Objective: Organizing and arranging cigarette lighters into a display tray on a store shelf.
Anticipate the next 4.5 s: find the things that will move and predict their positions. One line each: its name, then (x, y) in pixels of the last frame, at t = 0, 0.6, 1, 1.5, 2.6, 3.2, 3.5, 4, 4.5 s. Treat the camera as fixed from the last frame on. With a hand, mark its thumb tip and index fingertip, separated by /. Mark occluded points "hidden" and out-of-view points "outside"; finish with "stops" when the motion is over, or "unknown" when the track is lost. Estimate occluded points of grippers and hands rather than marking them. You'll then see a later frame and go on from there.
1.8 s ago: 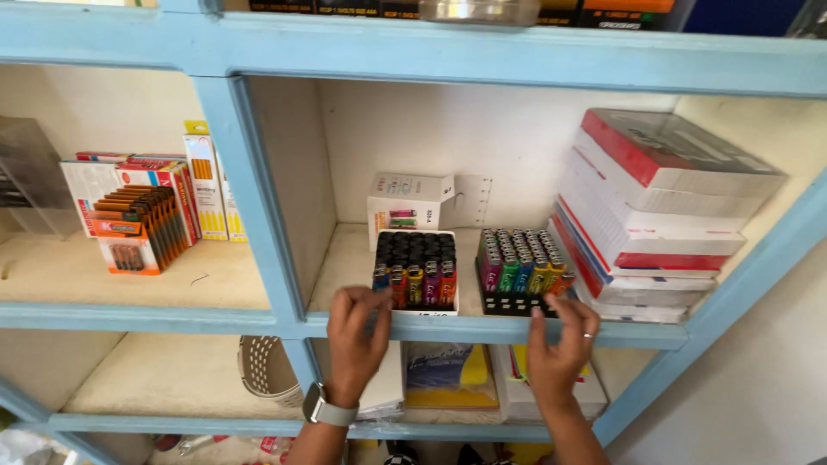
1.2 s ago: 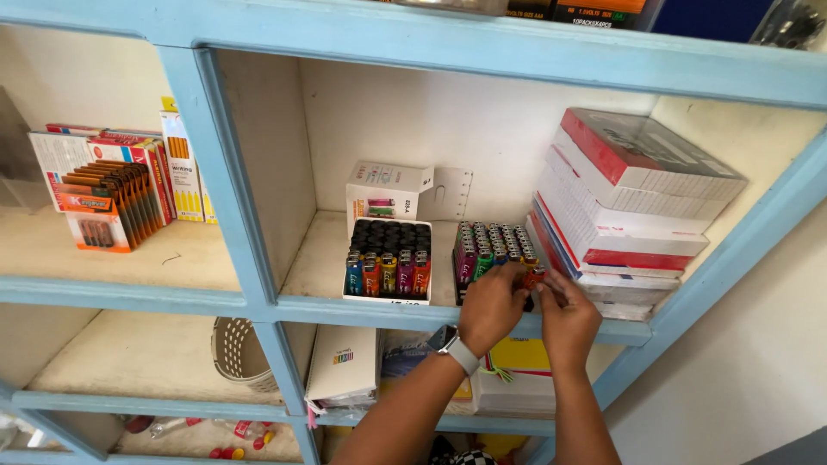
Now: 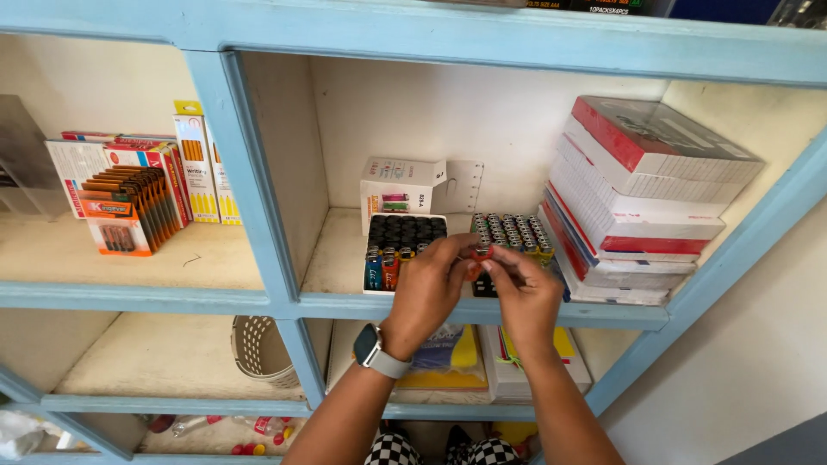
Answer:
red-orange lighter: (477, 264) (435, 268) (421, 270) (407, 274) (411, 276) (405, 273) (406, 269) (407, 268) hidden
left hand: (470, 259)/(474, 238) (430, 265)/(438, 248) (413, 267)/(419, 253) (402, 269)/(407, 255) (405, 265)/(410, 259) (396, 267)/(405, 252) (392, 267)/(406, 249) (398, 259)/(411, 244) (482, 244)/(483, 236)
right hand: (488, 263)/(492, 245) (448, 269)/(452, 251) (431, 271)/(434, 253) (418, 272)/(420, 255) (419, 270)/(421, 259) (415, 269)/(413, 251) (417, 270)/(415, 251) (439, 270)/(439, 252) (500, 256)/(502, 241)

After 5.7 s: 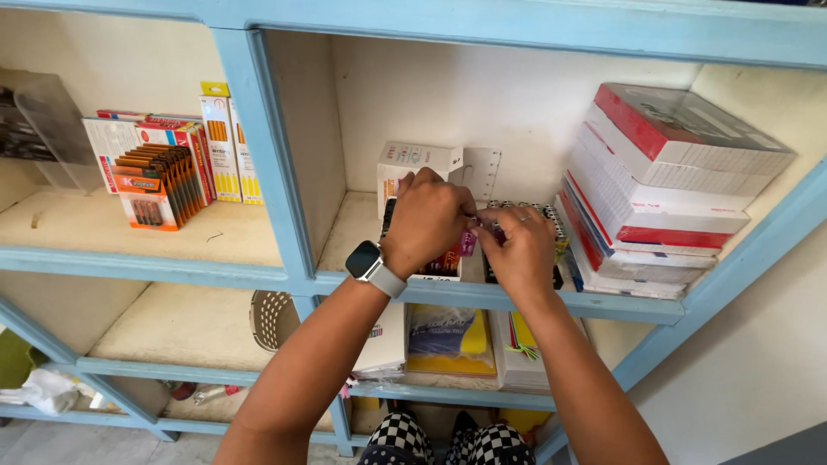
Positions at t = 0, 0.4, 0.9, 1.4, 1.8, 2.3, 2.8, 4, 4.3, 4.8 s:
purple lighter: (469, 240) (442, 256) (435, 260) (434, 261) (438, 261) (438, 262) hidden hidden hidden (440, 261)
green lighter: (510, 247) (510, 247) (510, 247) (510, 247) (510, 247) (510, 247) (510, 247) (513, 253) (509, 240) (479, 236)
left hand: (466, 221)/(467, 213) (444, 237)/(443, 227) (433, 245)/(436, 238) (436, 246)/(436, 238) (440, 249)/(438, 240) (438, 243)/(437, 239) (486, 229)/(487, 228) (522, 233)/(517, 226) (518, 220)/(514, 212) (486, 212)/(484, 204)
right hand: (475, 230)/(482, 219) (451, 245)/(456, 230) (444, 254)/(449, 240) (445, 253)/(449, 242) (448, 256)/(453, 247) (448, 257)/(451, 244) (518, 238)/(520, 225) (530, 239)/(532, 228) (524, 225)/(527, 215) (496, 223)/(498, 208)

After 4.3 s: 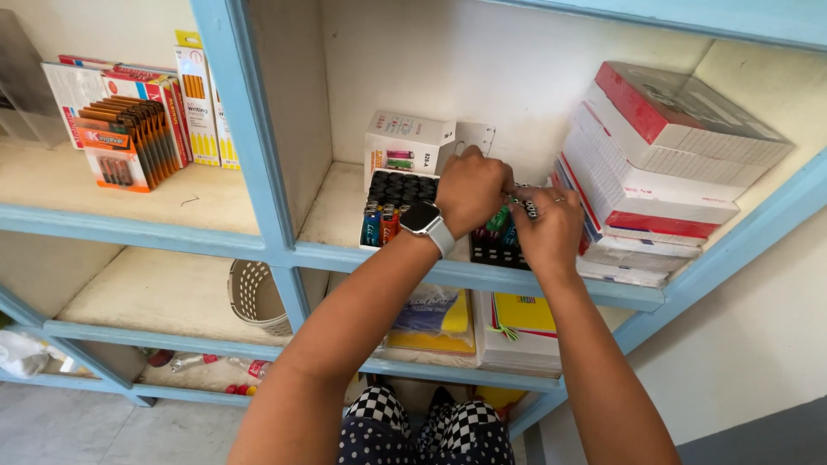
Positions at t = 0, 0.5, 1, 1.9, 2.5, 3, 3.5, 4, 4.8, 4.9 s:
green lighter: (496, 220) (467, 213) (441, 231) (441, 240) (441, 242) (439, 242) hidden hidden (439, 227) (439, 227)
left hand: (507, 200)/(503, 191) (474, 188)/(473, 180) (447, 214)/(445, 203) (444, 221)/(442, 213) (442, 216)/(434, 208) (439, 215)/(434, 203) (479, 203)/(480, 200) (502, 210)/(500, 204) (519, 209)/(517, 207) (518, 208)/(516, 206)
right hand: (513, 205)/(517, 195) (484, 200)/(487, 185) (459, 218)/(462, 206) (453, 227)/(457, 215) (451, 230)/(456, 219) (449, 231)/(453, 218) (515, 225)/(520, 211) (526, 225)/(530, 210) (533, 222)/(532, 219) (530, 222)/(532, 218)

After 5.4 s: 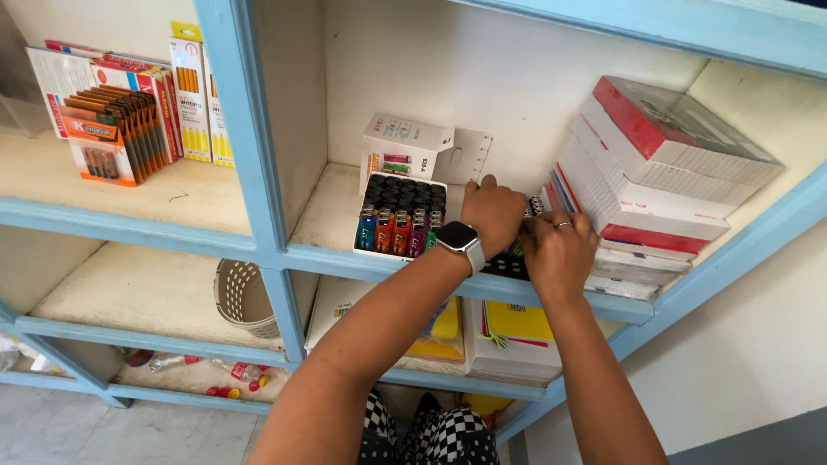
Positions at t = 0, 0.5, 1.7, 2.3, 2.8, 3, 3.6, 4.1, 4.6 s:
left hand: (514, 219)/(510, 216) (515, 220)/(510, 215) (369, 222)/(367, 209) (364, 226)/(364, 215) (364, 227)/(364, 218) (363, 228)/(363, 217) (364, 228)/(362, 218) (363, 228)/(364, 221) (388, 222)/(392, 214)
right hand: (526, 236)/(528, 223) (526, 231)/(526, 221) (379, 230)/(382, 212) (373, 234)/(376, 216) (369, 232)/(374, 221) (370, 231)/(375, 221) (373, 234)/(377, 223) (374, 237)/(375, 221) (431, 248)/(432, 225)

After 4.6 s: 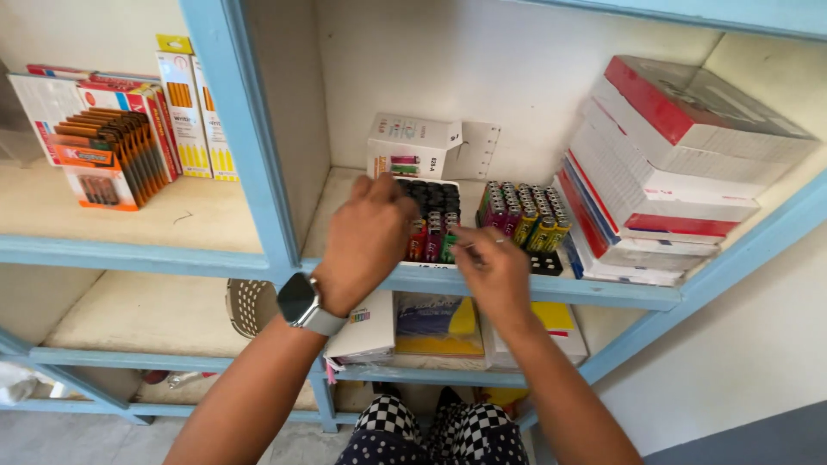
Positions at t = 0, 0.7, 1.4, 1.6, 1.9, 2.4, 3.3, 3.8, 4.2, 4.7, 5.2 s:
yellow lighter: (540, 234) (544, 234) (547, 234) (529, 223) (464, 224) (404, 240) (395, 248) stops
left hand: (408, 226)/(411, 217) (547, 217)/(544, 214) (559, 206)/(558, 199) (539, 198)/(538, 187) (471, 202)/(472, 189) (407, 223)/(407, 209) (394, 231)/(396, 225) (395, 234)/(394, 230) (391, 227)/(397, 222) (496, 225)/(499, 221) (546, 251)/(550, 231)
right hand: (453, 249)/(453, 225) (565, 230)/(563, 220) (569, 215)/(572, 202) (548, 207)/(553, 191) (484, 206)/(486, 190) (418, 227)/(420, 212) (408, 237)/(409, 223) (406, 242)/(408, 231) (417, 248)/(418, 233) (553, 242)/(564, 223) (568, 249)/(581, 224)

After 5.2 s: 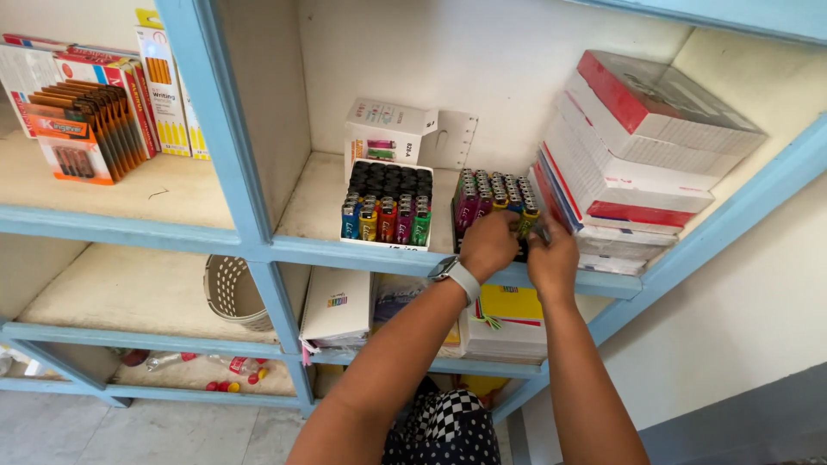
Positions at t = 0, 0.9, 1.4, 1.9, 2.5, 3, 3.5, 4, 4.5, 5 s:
yellow lighter: (527, 222) (524, 214) (449, 203) (403, 217) (390, 226) (389, 226) (390, 228) (389, 226) (389, 224) (369, 216)
left hand: (514, 235)/(518, 216) (520, 208)/(513, 204) (442, 197)/(439, 183) (395, 214)/(397, 199) (381, 220)/(385, 212) (379, 216)/(382, 209) (383, 221)/(387, 214) (379, 217)/(385, 211) (371, 215)/(383, 198) (452, 202)/(460, 196)
right hand: (534, 233)/(547, 210) (538, 214)/(542, 203) (464, 201)/(472, 183) (415, 217)/(419, 202) (398, 229)/(402, 215) (396, 223)/(399, 210) (392, 226)/(401, 217) (392, 226)/(398, 214) (398, 230)/(404, 213) (500, 215)/(506, 207)

